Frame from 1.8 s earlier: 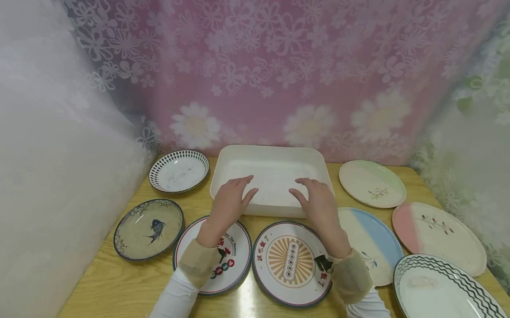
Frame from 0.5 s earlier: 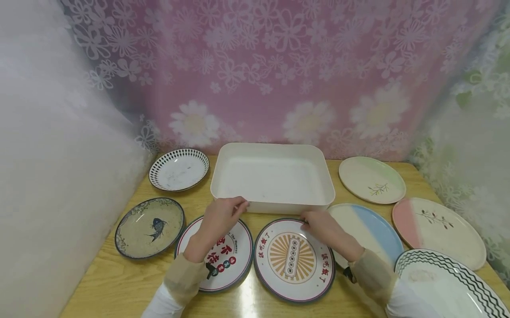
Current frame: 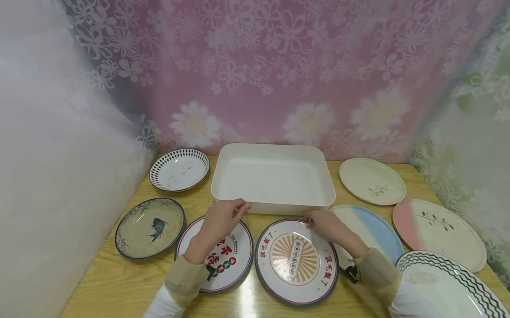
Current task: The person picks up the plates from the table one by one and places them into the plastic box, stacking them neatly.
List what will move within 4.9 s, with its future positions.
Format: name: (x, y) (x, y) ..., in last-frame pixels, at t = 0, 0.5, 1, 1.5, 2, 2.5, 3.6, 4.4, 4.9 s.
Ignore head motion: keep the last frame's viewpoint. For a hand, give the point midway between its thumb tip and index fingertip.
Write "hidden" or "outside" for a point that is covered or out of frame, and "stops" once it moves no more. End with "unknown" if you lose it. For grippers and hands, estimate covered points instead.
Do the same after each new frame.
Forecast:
white plate with orange sunburst: (296, 261) (304, 261) (302, 239) (286, 220) (278, 220) (274, 209) (291, 169) (291, 177) (292, 179)
left hand: (254, 208) (256, 209) (256, 205) (257, 204) (249, 207) (245, 199) (269, 166) (269, 174) (270, 176)
right hand: (309, 224) (319, 223) (327, 210) (321, 201) (312, 201) (312, 191) (317, 206) (313, 214) (312, 215)

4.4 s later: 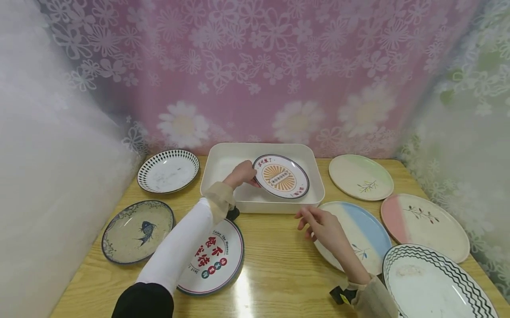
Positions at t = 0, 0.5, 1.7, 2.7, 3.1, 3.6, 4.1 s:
left hand: (260, 173) (260, 175) (256, 171) (267, 164) (272, 181) (268, 191) (270, 193)
right hand: (303, 212) (302, 213) (322, 205) (355, 187) (357, 202) stops

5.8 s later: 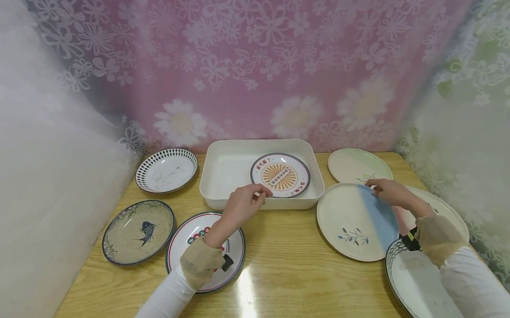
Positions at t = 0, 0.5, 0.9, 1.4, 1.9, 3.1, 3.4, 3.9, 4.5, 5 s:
cream and blue plate: (358, 222) (362, 213) (364, 210) (354, 191) (314, 186) (283, 183) (277, 164) (275, 162) (276, 174) (276, 174)
left hand: (273, 195) (273, 196) (272, 197) (274, 195) (282, 181) (251, 180) (249, 166) (255, 163) (258, 172) (258, 172)
right hand: (374, 190) (383, 183) (387, 179) (383, 167) (350, 170) (327, 173) (328, 172) (329, 178) (324, 188) (325, 191)

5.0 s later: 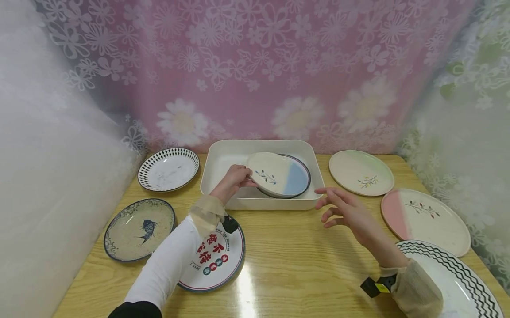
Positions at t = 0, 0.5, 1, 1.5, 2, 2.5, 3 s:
left hand: (258, 172) (257, 175) (256, 178) (256, 177) (261, 178) (258, 169) (267, 163)
right hand: (325, 192) (322, 193) (321, 194) (322, 197) (321, 200) (326, 198) (361, 188)

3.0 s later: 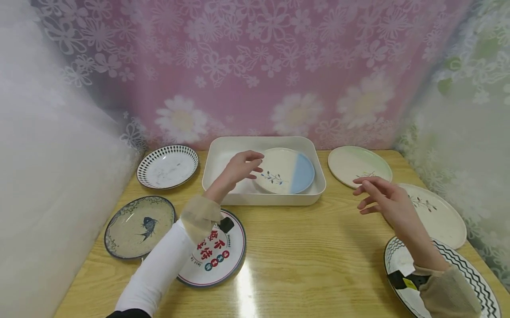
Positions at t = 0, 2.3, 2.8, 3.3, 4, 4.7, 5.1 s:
white plate with black wavy rim: (440, 279) hidden hidden (368, 222) (292, 215) (287, 207) (290, 183)
left hand: (268, 159) (280, 192) (281, 194) (290, 193) (263, 200) (257, 196) (258, 177)

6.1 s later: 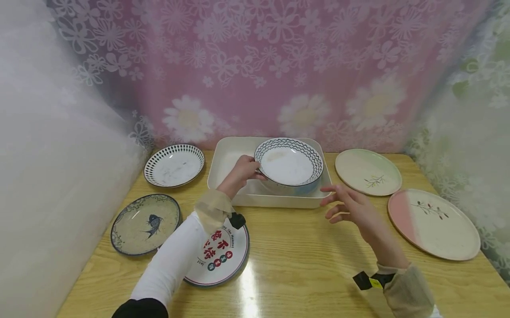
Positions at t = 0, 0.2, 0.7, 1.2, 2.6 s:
right hand: (332, 188) (330, 190) (330, 192) (329, 193) (364, 180)

